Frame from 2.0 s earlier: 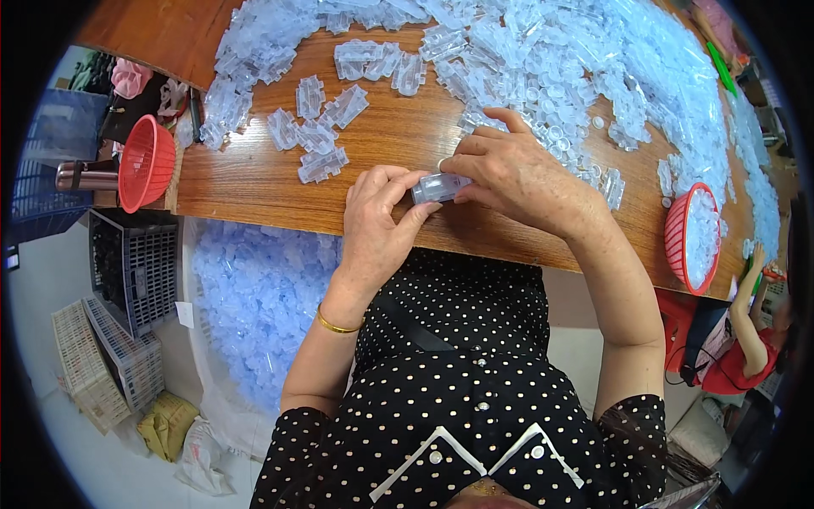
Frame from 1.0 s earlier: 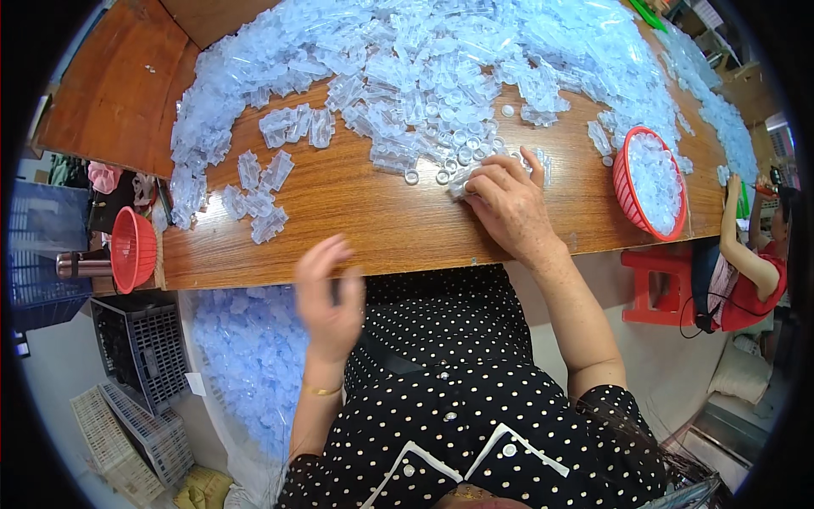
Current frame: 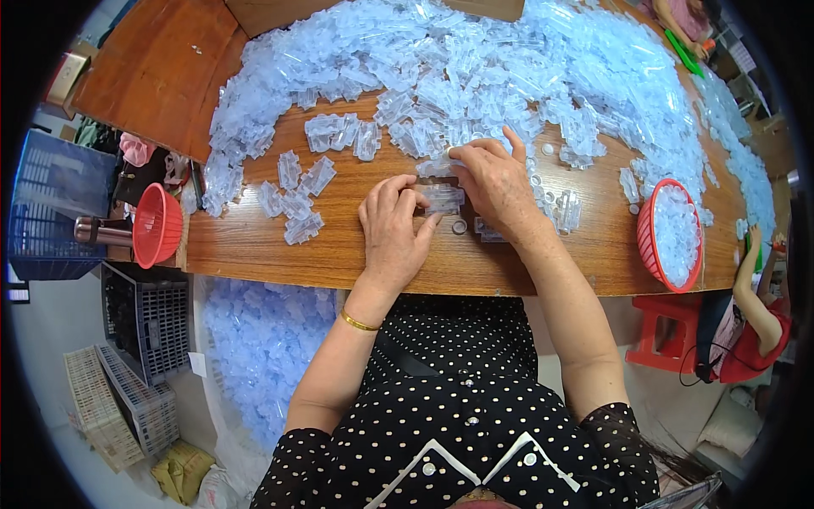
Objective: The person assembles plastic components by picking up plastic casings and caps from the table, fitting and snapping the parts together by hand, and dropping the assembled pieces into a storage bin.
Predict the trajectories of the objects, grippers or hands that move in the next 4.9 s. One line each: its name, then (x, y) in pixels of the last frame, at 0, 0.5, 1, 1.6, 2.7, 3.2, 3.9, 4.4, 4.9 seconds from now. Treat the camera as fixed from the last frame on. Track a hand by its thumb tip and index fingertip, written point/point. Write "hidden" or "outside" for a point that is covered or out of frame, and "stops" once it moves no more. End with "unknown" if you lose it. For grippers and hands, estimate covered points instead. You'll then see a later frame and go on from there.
clear plastic casing half: (439, 199) (404, 205) (422, 213) (418, 216) (409, 213) (406, 216) (408, 214) (414, 212) (408, 220)
clear plastic casing half: (440, 167) (436, 178) (432, 174) (435, 178) (412, 174) (409, 209) (408, 208) (412, 207) (406, 217)
left hand: (431, 215)/(423, 200) (402, 221)/(398, 197) (423, 252)/(419, 211) (413, 236)/(405, 210) (412, 235)/(370, 177) (413, 233)/(367, 174) (414, 233)/(373, 177) (413, 232)/(383, 180) (407, 243)/(389, 195)
right hand: (454, 172)/(451, 154) (463, 175)/(463, 158) (436, 222)/(433, 201) (460, 188)/(460, 168) (427, 186)/(409, 164) (427, 221)/(412, 205) (427, 215)/(412, 195) (430, 218)/(417, 199) (429, 227)/(415, 212)

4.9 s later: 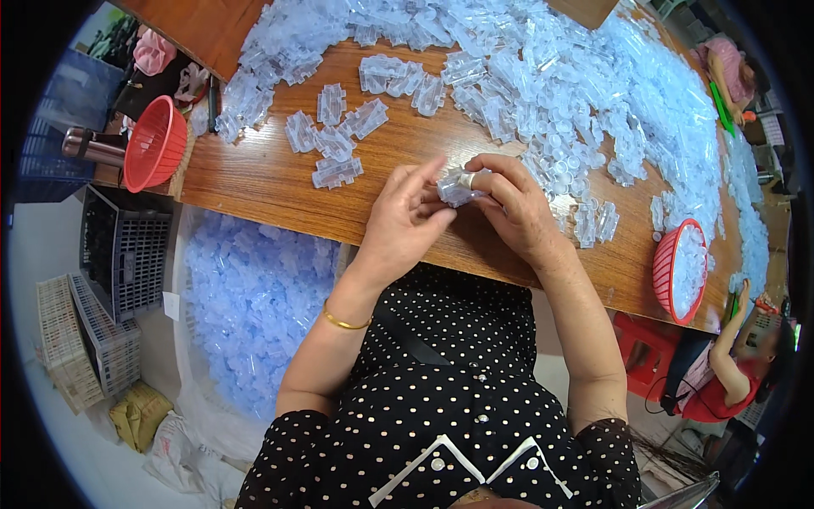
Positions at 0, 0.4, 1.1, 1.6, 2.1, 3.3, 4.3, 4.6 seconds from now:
clear plastic casing half: (455, 188) (442, 207) (440, 208) (446, 223) (494, 246) (566, 279) (565, 259) (547, 251)
clear plastic casing half: (457, 185) (442, 204) (440, 206) (447, 221) (496, 245) (567, 278) (568, 258) (549, 250)
left hand: (452, 211)/(445, 157) (441, 223)/(443, 189) (428, 232)/(427, 192) (452, 254)/(448, 202) (493, 283)/(482, 205) (564, 316)/(569, 232) (566, 292)/(570, 217) (547, 283)/(550, 204)
right hand: (475, 201)/(470, 182) (463, 230)/(462, 207) (458, 218)/(452, 184) (458, 222)/(444, 193) (497, 254)/(498, 221) (551, 317)/(576, 265) (551, 305)/(571, 244) (534, 300)/(552, 234)

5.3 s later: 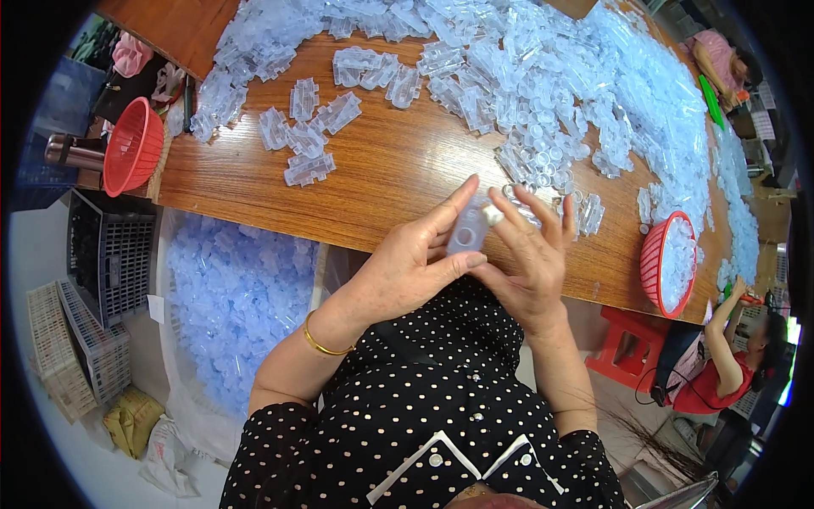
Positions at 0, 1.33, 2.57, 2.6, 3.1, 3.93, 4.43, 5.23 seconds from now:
clear plastic casing half: (469, 227) (448, 208) (449, 200) (449, 199) (290, 263) hidden hidden hidden
clear plastic casing half: (469, 225) (448, 207) (449, 198) (449, 196) (291, 262) hidden hidden hidden
clear plastic casing half: (569, 217) (569, 217) (569, 217) (569, 217) (569, 217) (569, 217) (569, 217) (569, 190)
left hand: (479, 260)/(476, 181) (449, 223)/(440, 197) (435, 219)/(434, 188) (434, 218)/(433, 188) (294, 281)/(277, 263) unknown
right hand: (463, 261)/(485, 215) (449, 196)/(457, 189) (463, 210)/(459, 180) (462, 210)/(459, 180) (406, 272)/(405, 237) outside (695, 390)/(684, 377) (560, 181)/(562, 162)

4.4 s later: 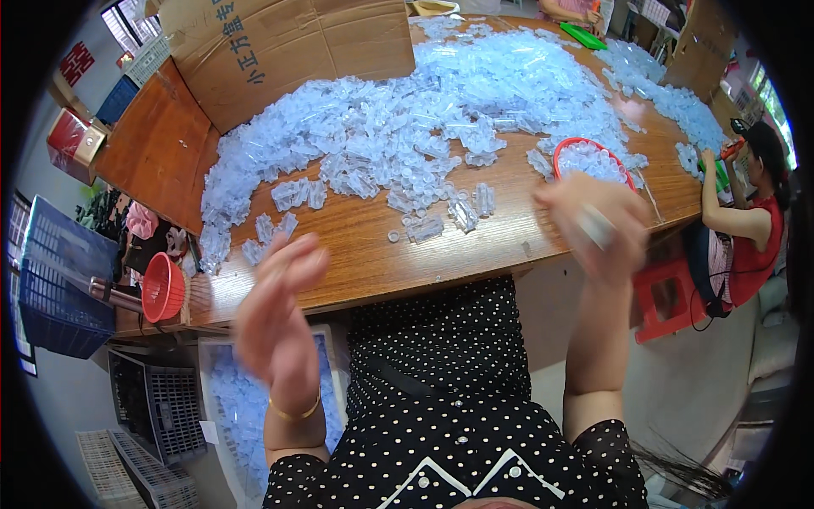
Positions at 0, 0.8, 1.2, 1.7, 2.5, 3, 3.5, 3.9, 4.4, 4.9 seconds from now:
clear plastic casing half: (424, 228) (424, 228) (427, 227) (430, 226) (422, 232) (390, 196) (370, 228) (364, 223) (358, 232) (356, 234)
clear plastic casing half: (463, 214) (449, 193) (377, 235) (380, 224) (380, 235) (375, 226) (363, 240) stops
left hand: (293, 330)/(272, 256) (366, 257)/(356, 236) (375, 257)/(358, 226) (379, 252)/(357, 219) (381, 255)/(362, 222) (383, 246)/(360, 218) (368, 260)/(345, 215) (369, 259)/(338, 214) stops
right hand: (595, 222)/(575, 225) (436, 192)/(426, 179) (404, 246)/(388, 220) (450, 238)/(439, 222) (448, 239)/(435, 231) (418, 209)/(403, 203) (392, 242)/(380, 225) (389, 231)/(378, 214) (384, 238)/(374, 224) (385, 240)/(374, 227)

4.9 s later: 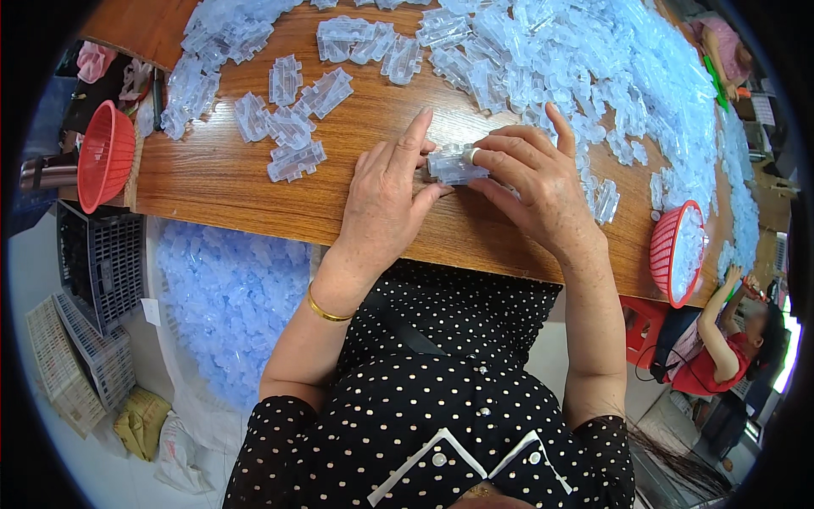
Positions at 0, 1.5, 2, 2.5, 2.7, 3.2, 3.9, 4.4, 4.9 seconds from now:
clear plastic casing half: (457, 163) (448, 176) (444, 193) (442, 191) (447, 185) (456, 178) (478, 223) (483, 224) (461, 210)
clear plastic casing half: (452, 168) (447, 179) (443, 195) (442, 194) (448, 188) (457, 182) (480, 227) (484, 228) (462, 213)
left hand: (442, 190)/(429, 108) (445, 201)/(437, 149) (441, 209)/(440, 177) (445, 212)/(433, 184) (453, 208)/(434, 184) (454, 202)/(436, 181) (476, 264)/(475, 171) (482, 263)/(481, 174) (465, 244)/(464, 165)
right hand: (480, 182)/(478, 160) (471, 190)/(473, 174) (461, 209)/(469, 174) (460, 204)/(458, 168) (460, 203)/(468, 164) (453, 212)/(473, 152) (469, 261)/(489, 193) (477, 259)/(500, 193) (462, 245)/(482, 179)

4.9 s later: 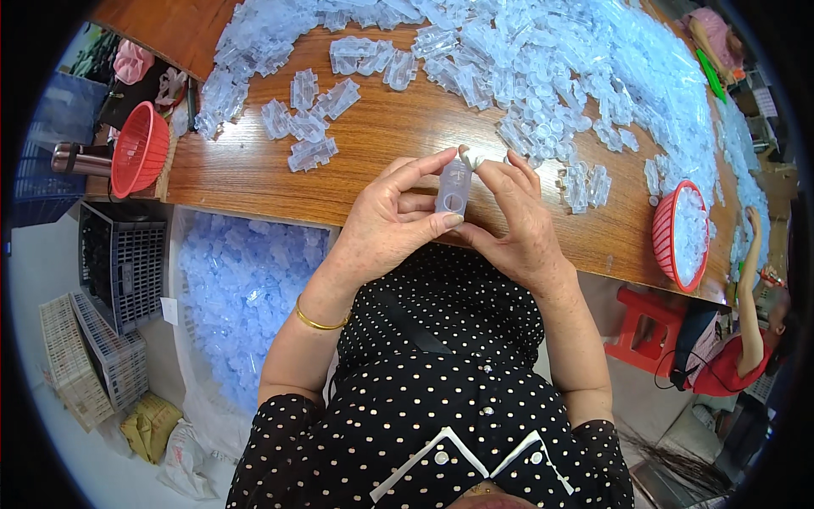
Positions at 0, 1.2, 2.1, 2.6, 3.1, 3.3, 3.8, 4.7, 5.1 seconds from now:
clear plastic casing half: (453, 188) (429, 168) (449, 165) (442, 167) (445, 164) (436, 165) (442, 167) (426, 172) (432, 191)
clear plastic casing half: (453, 190) (429, 169) (449, 167) (441, 170) (445, 167) (436, 168) (442, 169) (426, 174) (432, 192)
small round plastic cap: hidden hidden (507, 178) (428, 154) (446, 161) hidden hidden hidden (424, 190)
left hand: (457, 216)/(453, 151) (420, 181)/(415, 153) (438, 180)/(434, 151) (437, 186)/(425, 140) (443, 181)/(435, 138) (432, 172)/(428, 143) (428, 181)/(427, 153) (422, 194)/(416, 157) (423, 207)/(424, 174)
right hand: (458, 226)/(467, 157) (447, 177)/(451, 157) (493, 158)/(492, 145) (433, 160)/(433, 158) (452, 134)/(452, 124) (452, 184)/(455, 153) (454, 178)/(444, 149) (445, 206)/(454, 150) (443, 204)/(452, 170)

